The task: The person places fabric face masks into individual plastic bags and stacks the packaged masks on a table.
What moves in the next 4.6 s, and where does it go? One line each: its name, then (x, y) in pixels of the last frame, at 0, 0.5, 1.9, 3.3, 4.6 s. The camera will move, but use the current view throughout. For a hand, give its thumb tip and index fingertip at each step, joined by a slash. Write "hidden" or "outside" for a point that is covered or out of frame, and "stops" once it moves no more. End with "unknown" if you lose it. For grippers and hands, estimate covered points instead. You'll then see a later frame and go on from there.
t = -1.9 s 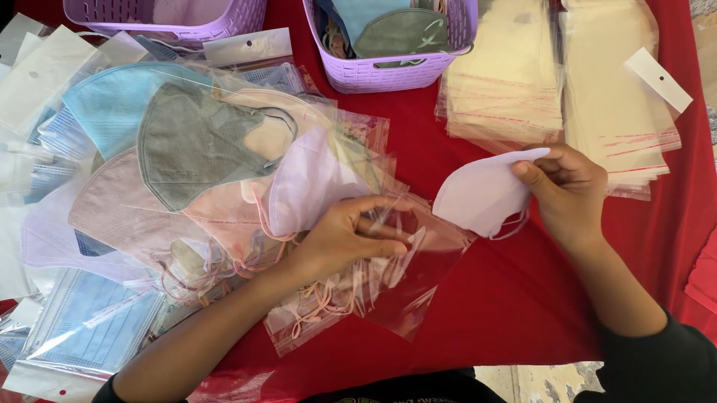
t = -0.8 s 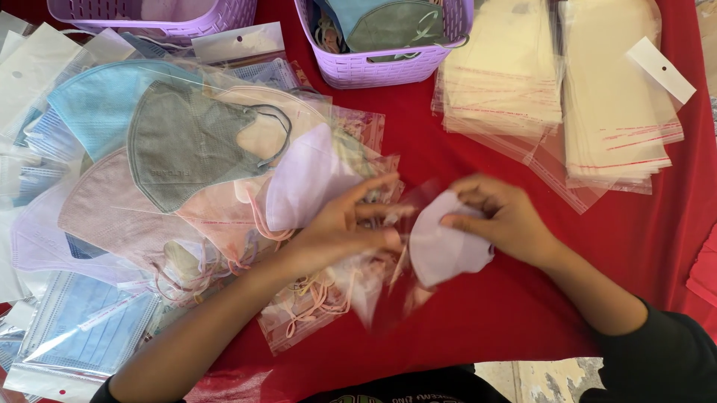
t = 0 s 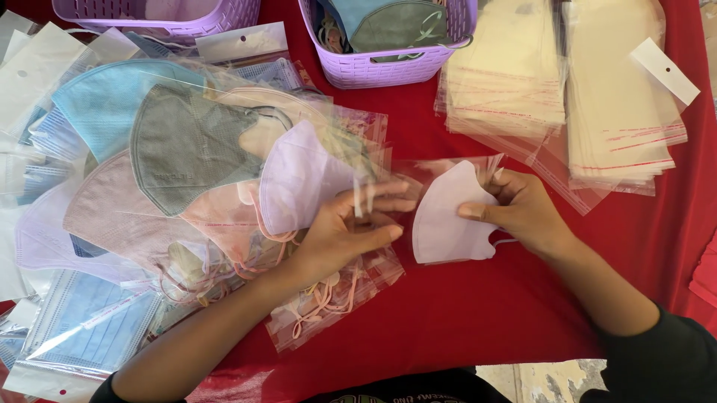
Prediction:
lavender fabric face mask: (450, 215) (438, 218) (421, 223) (408, 230) (160, 191)
clear plastic bag: (426, 210) (431, 213) (418, 220) (423, 230) (171, 194)
left hand: (401, 231)/(406, 179) (397, 226)/(397, 184) (392, 221)/(385, 181) (391, 220)/(390, 189) (173, 92)/(107, 7)
right hand: (457, 212)/(465, 194) (466, 205)/(531, 150) (453, 226)/(445, 200) (439, 226)/(432, 210) (423, 243)/(416, 191)

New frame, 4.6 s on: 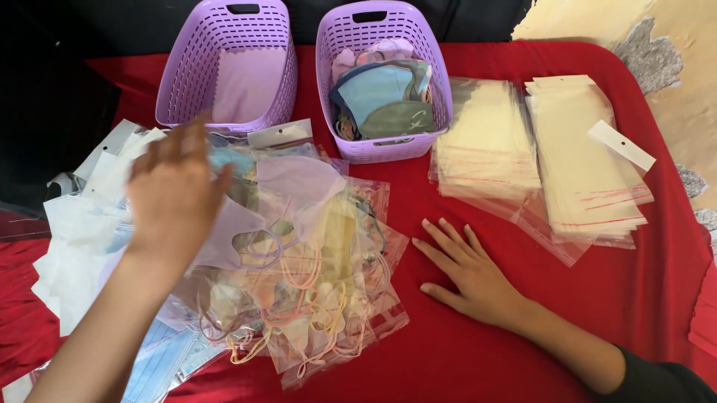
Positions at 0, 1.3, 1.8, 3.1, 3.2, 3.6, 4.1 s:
green fabric face mask: (399, 120) (391, 132) (407, 278) (403, 250) (404, 247) (440, 225) (481, 228)
clear plastic bag: hidden hidden (475, 149) (408, 214) (408, 212) (381, 210) (365, 204)
left hand: (230, 166)/(200, 116) (347, 123)/(362, 105) (374, 258)/(385, 265) (392, 248)/(394, 236) (392, 245)/(392, 231) (384, 240)/(377, 238) (367, 234)/(361, 233)
right hand: (423, 288)/(415, 241) (457, 223)/(454, 210) (492, 186)/(491, 181) (447, 246)/(484, 193) (438, 251)/(462, 195) (470, 228)/(474, 213) (504, 218)/(508, 220)

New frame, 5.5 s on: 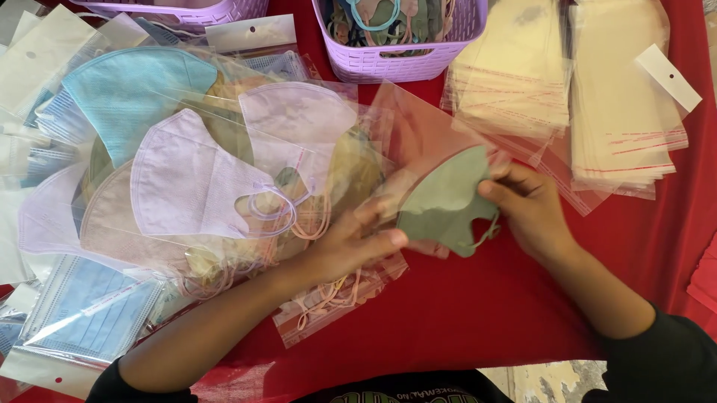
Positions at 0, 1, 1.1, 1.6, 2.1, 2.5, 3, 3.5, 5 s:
green fabric face mask: (448, 201) (432, 200) (433, 199) (432, 201) (428, 209) (431, 213) (420, 218) (408, 198) (148, 109)
clear plastic bag: (426, 162) (427, 191) (428, 191) (425, 197) (429, 206) (437, 211) (431, 213) (427, 193) (155, 112)
light blue fabric face mask: (370, 6) (370, 6) (370, 6) (370, 6) (370, 6) (370, 6) (370, 6) (370, 6) outside
left hand: (412, 234)/(419, 198) (404, 203)/(402, 168) (404, 211)/(400, 169) (398, 212)/(385, 164) (406, 223)/(408, 178) (410, 221)/(411, 168) (411, 237)/(412, 194) (388, 200)/(383, 197) outside
right hand: (479, 186)/(480, 179) (455, 204)/(461, 187) (459, 201)/(463, 189) (458, 210)/(456, 189) (448, 211)/(449, 192) (446, 210)/(446, 194) (441, 223)/(440, 205) (454, 205)/(457, 178) (434, 219)/(428, 176)

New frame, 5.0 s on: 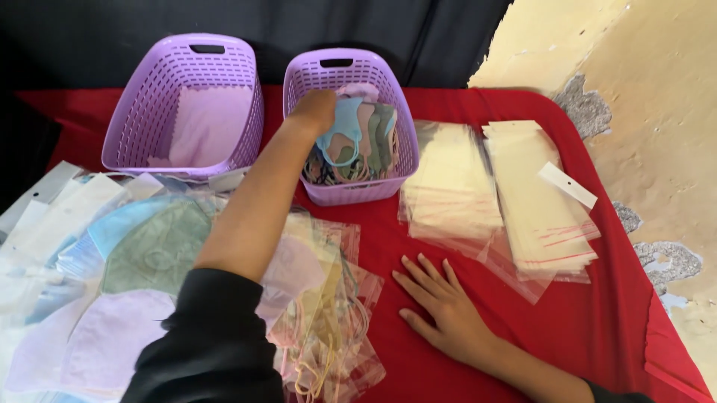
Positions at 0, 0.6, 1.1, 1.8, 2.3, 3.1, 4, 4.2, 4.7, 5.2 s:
light blue fabric face mask: (342, 121) (346, 108) (361, 262) (370, 285) (379, 275) (417, 255) (411, 267) (417, 264) (452, 220) (437, 241)
clear plastic bag: hidden hidden (443, 185) (373, 258) (366, 245) (342, 252) (405, 311) (401, 308) stops
left hand: (323, 108)/(328, 115) (332, 95)/(329, 83) (338, 259)/(362, 239) (371, 321)/(381, 275) (376, 289)/(379, 278) (342, 269)/(351, 255) (352, 278)/(362, 250) (372, 290)/(376, 269) (375, 298)/(379, 276) (375, 304)/(380, 272)
right hand: (404, 312)/(393, 272) (404, 307)/(393, 268) (453, 234)/(455, 215) (416, 283)/(407, 278) (406, 298)/(402, 267) (444, 257)/(452, 218) (435, 268)/(433, 264) (432, 267)/(432, 260) (461, 236)/(483, 199) (458, 259)/(465, 218)

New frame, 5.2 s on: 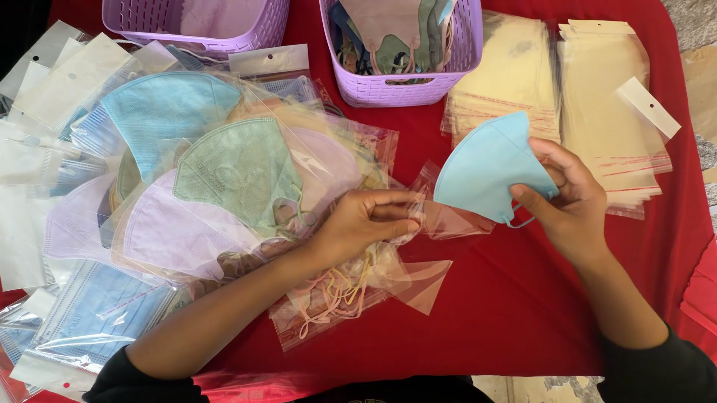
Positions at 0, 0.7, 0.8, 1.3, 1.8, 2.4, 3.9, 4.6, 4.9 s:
light blue fabric face mask: (491, 168) (468, 214) (472, 207) (464, 216) (445, 241) (467, 205) (457, 202) (442, 220) (435, 221)
clear plastic bag: (437, 237) (428, 248) (427, 248) (431, 257) (423, 265) (426, 216) (446, 197) (445, 217) (446, 214)
left hand: (414, 229)/(421, 197) (414, 232)/(427, 201) (416, 228)/(430, 202) (417, 237)/(430, 207) (418, 238)/(431, 211) (372, 169)/(412, 165) (416, 225)/(419, 178) (420, 237)/(419, 202) (414, 215)/(414, 182)
right hand: (513, 190)/(531, 143) (496, 212)/(482, 182) (496, 198)/(497, 171) (486, 203)/(480, 197) (464, 228)/(453, 217) (489, 197)/(489, 184) (481, 205)/(490, 195) (457, 223)/(461, 200) (452, 241)/(457, 211)

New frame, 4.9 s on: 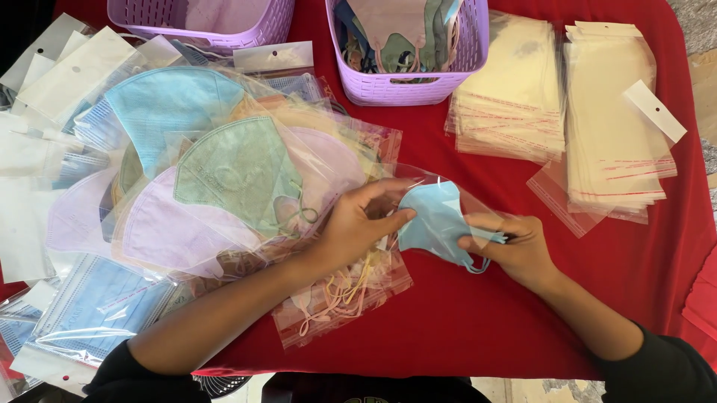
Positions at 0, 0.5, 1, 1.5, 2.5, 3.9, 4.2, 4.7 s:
light blue fabric face mask: (437, 222) (435, 218) (432, 220) (334, 110) (305, 128) (326, 118) stops
clear plastic bag: (448, 215) (452, 213) (449, 218) (346, 106) (312, 135) (333, 125) stops
pale pink fabric face mask: (389, 17) (389, 17) (389, 17) (389, 17) (389, 17) (397, 6) outside (401, 141)
left hand: (416, 216)/(417, 182) (420, 226)/(420, 188) (404, 208)/(408, 188) (286, 99)/(269, 49) (307, 90)/(310, 72) outside outside (376, 126)/(386, 128)
right hand: (453, 243)/(459, 212) (452, 226)/(454, 204) (448, 230)/(447, 216) (455, 219)/(449, 200) (436, 237)/(424, 212) (436, 242)/(425, 213) (434, 243)/(422, 214) (447, 227)/(436, 196)

